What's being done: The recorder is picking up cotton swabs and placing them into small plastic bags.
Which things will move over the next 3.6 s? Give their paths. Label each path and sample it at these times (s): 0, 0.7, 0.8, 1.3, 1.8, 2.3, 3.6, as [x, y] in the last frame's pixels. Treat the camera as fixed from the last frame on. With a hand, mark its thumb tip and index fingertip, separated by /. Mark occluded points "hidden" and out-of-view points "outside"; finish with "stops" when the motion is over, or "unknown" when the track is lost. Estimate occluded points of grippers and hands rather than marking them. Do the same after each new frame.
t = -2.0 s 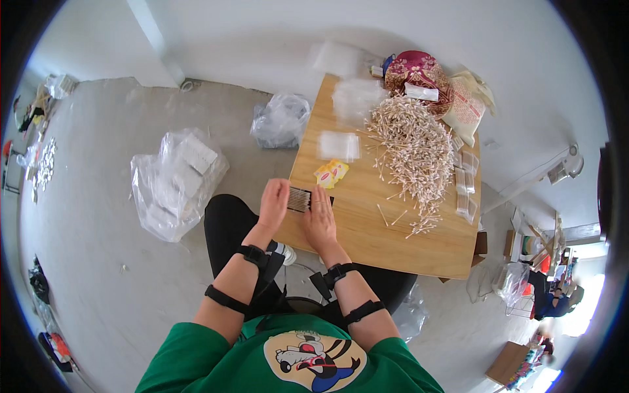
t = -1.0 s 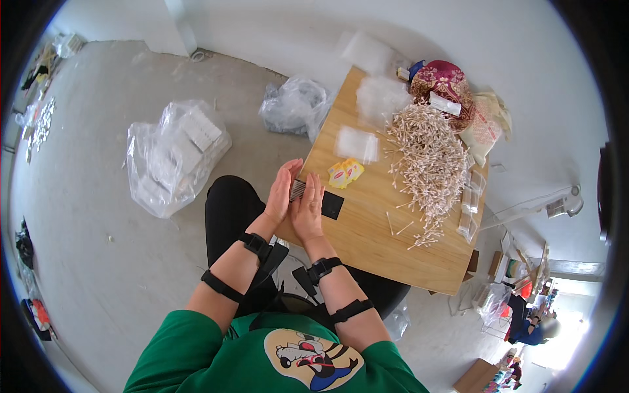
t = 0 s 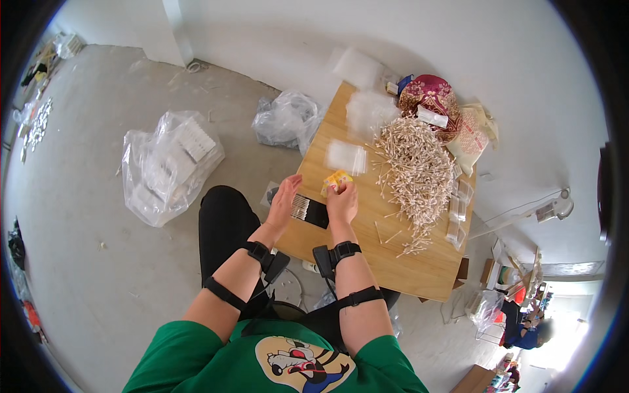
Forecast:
yellow label card: [335, 185] [310, 207] [308, 207] [302, 208] [297, 206] [298, 206] hidden
right hand: [330, 186]/[341, 187] [314, 207]/[319, 206] [313, 207]/[318, 205] [301, 205]/[308, 201] [303, 206]/[310, 203] [296, 227]/[314, 204] [285, 216]/[305, 193]

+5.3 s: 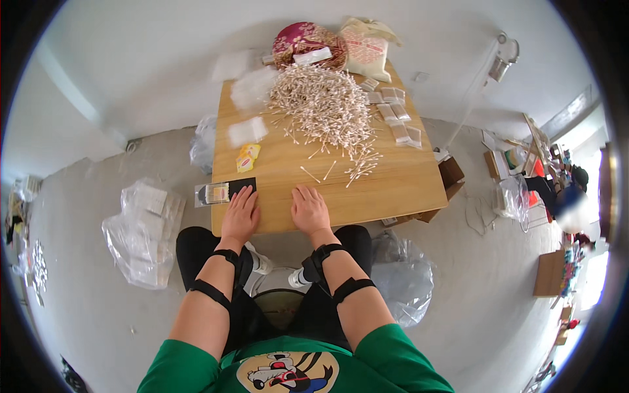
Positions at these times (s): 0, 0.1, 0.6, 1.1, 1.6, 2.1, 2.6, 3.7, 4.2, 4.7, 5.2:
left hand: [257, 208]/[255, 193] [258, 207]/[255, 192] [258, 209]/[256, 194] [259, 211]/[257, 195] [262, 221]/[259, 203] [265, 228]/[263, 210] [269, 232]/[268, 213] [262, 214]/[259, 196] [267, 229]/[263, 212] [279, 224]/[271, 226] [275, 199]/[264, 209]
right hand: [295, 203]/[295, 190] [296, 202]/[296, 189] [297, 202]/[295, 192] [297, 205]/[296, 192] [299, 209]/[301, 191] [304, 214]/[308, 198] [308, 217]/[310, 200] [301, 206]/[307, 189] [298, 218]/[306, 201] [306, 222]/[312, 211] [328, 182]/[344, 174]

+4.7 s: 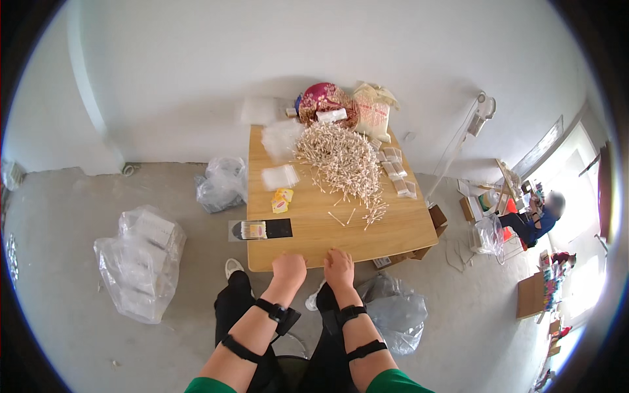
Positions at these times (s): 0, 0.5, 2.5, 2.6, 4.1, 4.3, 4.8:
left hand: [305, 261]/[295, 264] [305, 238]/[293, 247] [294, 232]/[294, 230] [294, 232]/[294, 230] [297, 228]/[292, 230] [299, 226]/[292, 233] [301, 225]/[303, 218]
right hand: [326, 260]/[331, 250] [344, 226]/[357, 219] [316, 230]/[322, 225] [312, 232]/[319, 228] [321, 237]/[323, 234] [322, 233]/[324, 230] [331, 223]/[331, 217]

